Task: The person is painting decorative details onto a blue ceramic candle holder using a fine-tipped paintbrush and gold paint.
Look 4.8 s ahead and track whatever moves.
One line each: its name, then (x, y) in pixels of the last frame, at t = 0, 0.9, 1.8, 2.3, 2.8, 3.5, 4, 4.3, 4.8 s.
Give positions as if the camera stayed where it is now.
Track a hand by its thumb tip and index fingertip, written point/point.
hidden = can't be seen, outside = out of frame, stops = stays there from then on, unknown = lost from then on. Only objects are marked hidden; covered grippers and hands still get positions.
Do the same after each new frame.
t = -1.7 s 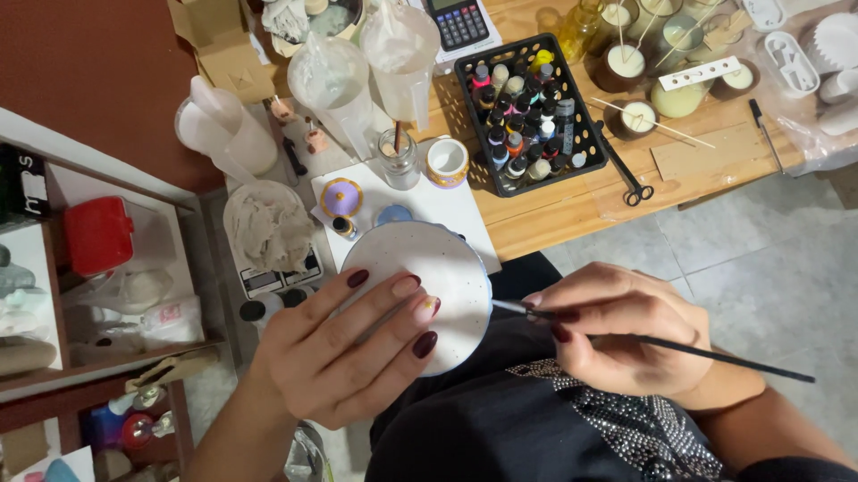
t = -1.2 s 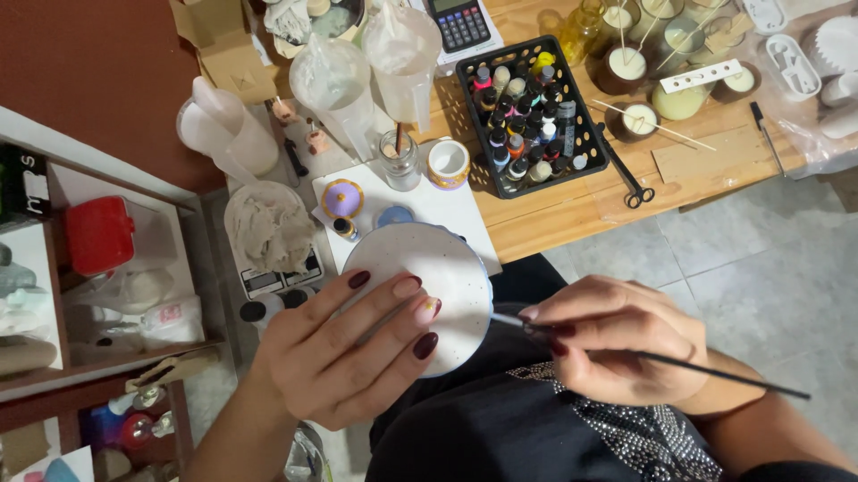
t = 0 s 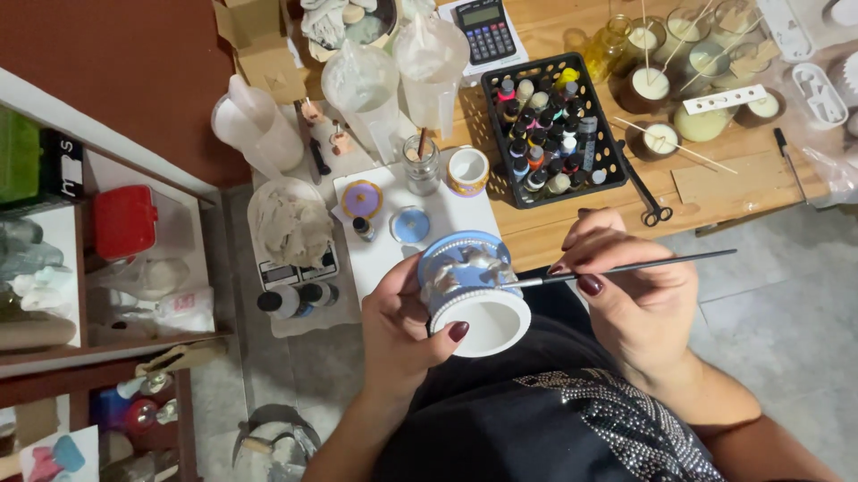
blue and white ceramic candle holder: (472, 289) (471, 292) (459, 308) (470, 312) (472, 333) stops
thin black paintbrush: (617, 269) (594, 278) (702, 323) (694, 305) (670, 298) (662, 304) (662, 301) (662, 302) (665, 312)
left hand: (460, 324)/(438, 251) (457, 324)/(433, 251) (472, 366)/(410, 318) (467, 360)/(440, 277) (453, 344)/(465, 280) stops
right hand: (581, 288)/(580, 281) (564, 298)/(565, 291) (659, 323)/(654, 305) (616, 303)/(613, 298) (573, 322)/(576, 319) (560, 331)/(556, 327) (557, 332)/(553, 329) (559, 332)/(555, 329) (562, 334)/(558, 334)

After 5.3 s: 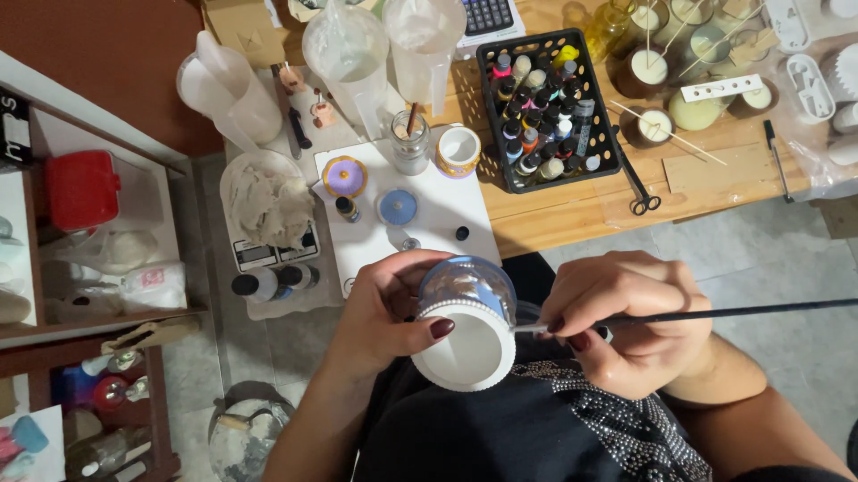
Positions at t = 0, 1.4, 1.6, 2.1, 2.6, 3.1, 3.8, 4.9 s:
blue and white ceramic candle holder: (464, 321) (359, 270) (359, 259) (371, 254) (376, 276) (363, 286) (368, 282) (445, 247)
thin black paintbrush: (688, 315) (456, 236) (441, 248) (438, 250) (558, 183) (464, 261) (440, 246) (648, 360)
left hand: (446, 326)/(457, 261) (329, 283)/(319, 242) (340, 271)/(326, 232) (352, 259)/(345, 227) (335, 272)/(353, 237) (331, 289)/(337, 251) (342, 284)/(345, 250) (427, 194)/(450, 191)
right hand: (573, 333)/(570, 329) (447, 248)/(440, 242) (431, 254)/(424, 246) (429, 253)/(421, 245) (547, 193)/(543, 190) (455, 261)/(447, 255) (434, 250)/(433, 245) (560, 322)/(560, 312)

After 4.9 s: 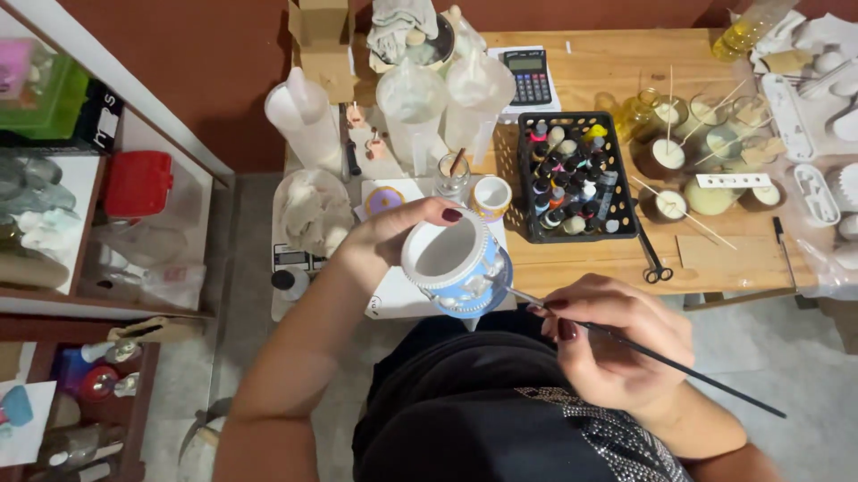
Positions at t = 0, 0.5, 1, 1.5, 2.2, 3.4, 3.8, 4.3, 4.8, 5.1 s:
blue and white ceramic candle holder: (457, 265) (460, 260) (466, 261) (468, 261) (468, 261) (467, 253) (468, 251) (469, 250) (468, 247) (490, 241)
thin black paintbrush: (641, 349) (633, 368) (629, 369) (628, 366) (628, 366) (619, 361) (617, 356) (615, 356) (656, 334) (617, 247)
left hand: (449, 214)/(467, 217) (469, 221)/(478, 230) (480, 226)/(481, 240) (480, 226)/(482, 234) (480, 225)/(482, 234) (479, 219)/(482, 233) (475, 214)/(478, 228) (477, 217)/(480, 230) (464, 220)/(483, 208) (474, 262)/(452, 198)
right hand: (564, 314)/(565, 305) (561, 317)/(572, 320) (561, 320)/(575, 324) (560, 318)/(573, 319) (557, 317)/(572, 317) (552, 316)/(564, 313) (551, 311)/(561, 308) (548, 308)/(559, 305) (577, 300)/(587, 296) (615, 254)/(622, 213)

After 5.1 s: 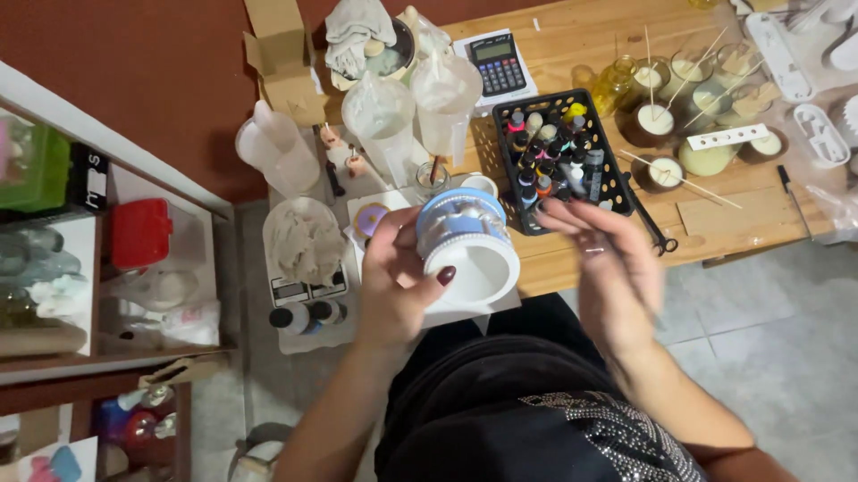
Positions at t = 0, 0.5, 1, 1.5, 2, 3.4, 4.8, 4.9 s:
blue and white ceramic candle holder: (466, 248) (488, 244) (488, 284) (493, 291) (452, 269) (368, 272) (474, 242) (477, 242)
thin black paintbrush: (593, 242) (558, 256) (573, 251) (583, 256) (747, 293) (464, 263) (631, 394) (631, 394)
left hand: (452, 272)/(423, 209) (501, 322)/(434, 203) (492, 335)/(449, 227) (484, 337)/(464, 243) (453, 332)/(437, 300) (385, 304)/(350, 269) (483, 337)/(491, 320) (483, 339)/(491, 318)
right hand: (590, 250)/(595, 205) (521, 294)/(525, 210) (538, 328)/(546, 221) (540, 321)/(549, 229) (708, 307)/(722, 268) (449, 269)/(449, 264) (565, 338)/(586, 342) (565, 338)/(586, 342)

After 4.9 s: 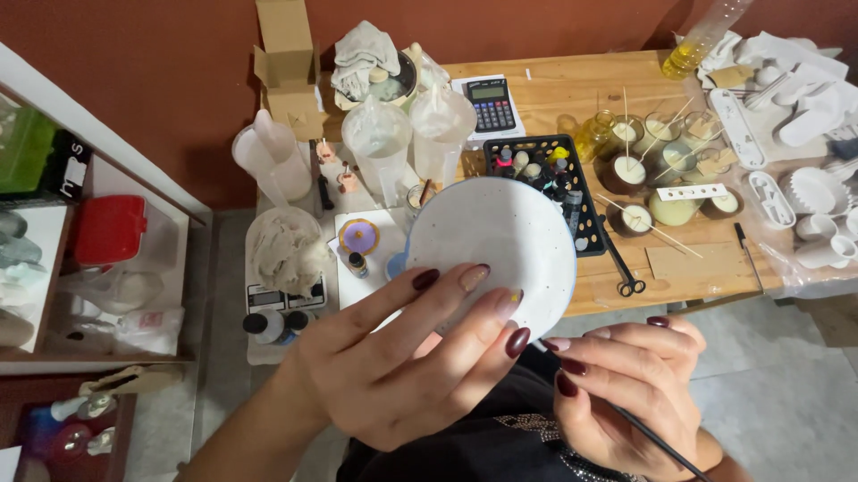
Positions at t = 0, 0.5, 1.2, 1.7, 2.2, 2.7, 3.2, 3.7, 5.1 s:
blue and white ceramic candle holder: (492, 260) (493, 261) (491, 264) (487, 266) (485, 270) (484, 274) (481, 277) (477, 281) (475, 295)
thin black paintbrush: (623, 412) (626, 409) (625, 410) (617, 413) (635, 408) (655, 410) (672, 411) (679, 406) (701, 409)
left hand: (494, 350)/(502, 330) (483, 362)/(502, 327) (484, 353)/(503, 330) (472, 355)/(499, 329) (463, 337)/(500, 333) (468, 347)/(498, 340) (473, 360)/(497, 347) (472, 358)/(492, 349) (461, 362)/(474, 370)
right hand: (562, 359)/(583, 362) (562, 362)/(580, 360) (560, 363)/(581, 363) (556, 365)/(573, 364) (573, 357)/(588, 358) (575, 357)/(588, 357) (581, 353)/(597, 351) (581, 350)/(597, 347) (575, 357)/(594, 339)

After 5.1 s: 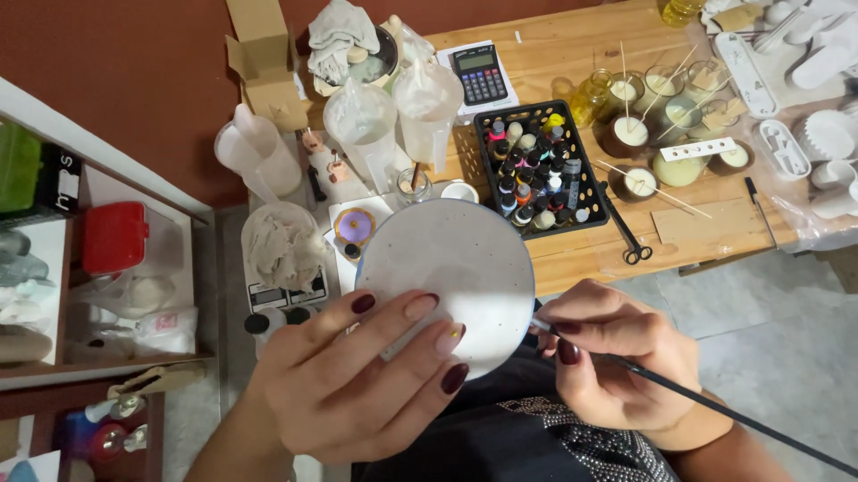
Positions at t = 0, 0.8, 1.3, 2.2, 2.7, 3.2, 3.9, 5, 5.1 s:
blue and white ceramic candle holder: (446, 289) (447, 293) (447, 292) (449, 296) (447, 303) (448, 305) (447, 305) (421, 253) (417, 250)
thin black paintbrush: (694, 396) (692, 397) (692, 407) (696, 360) (698, 364) (699, 362) (697, 363) (734, 290) (723, 288)
left hand: (436, 360)/(446, 370) (434, 364)/(452, 371) (427, 363)/(452, 371) (434, 362)/(452, 377) (435, 369)/(445, 380) (432, 369)/(449, 380) (435, 369)/(449, 380) (422, 320)/(380, 298) (425, 319)/(371, 268)
right hand: (561, 346)/(580, 326) (555, 346)/(576, 327) (557, 348)/(574, 328) (568, 330)/(585, 314) (568, 325)/(584, 309) (569, 321)/(584, 308) (568, 321)/(583, 308) (714, 280)/(711, 290) (695, 270)/(694, 285)

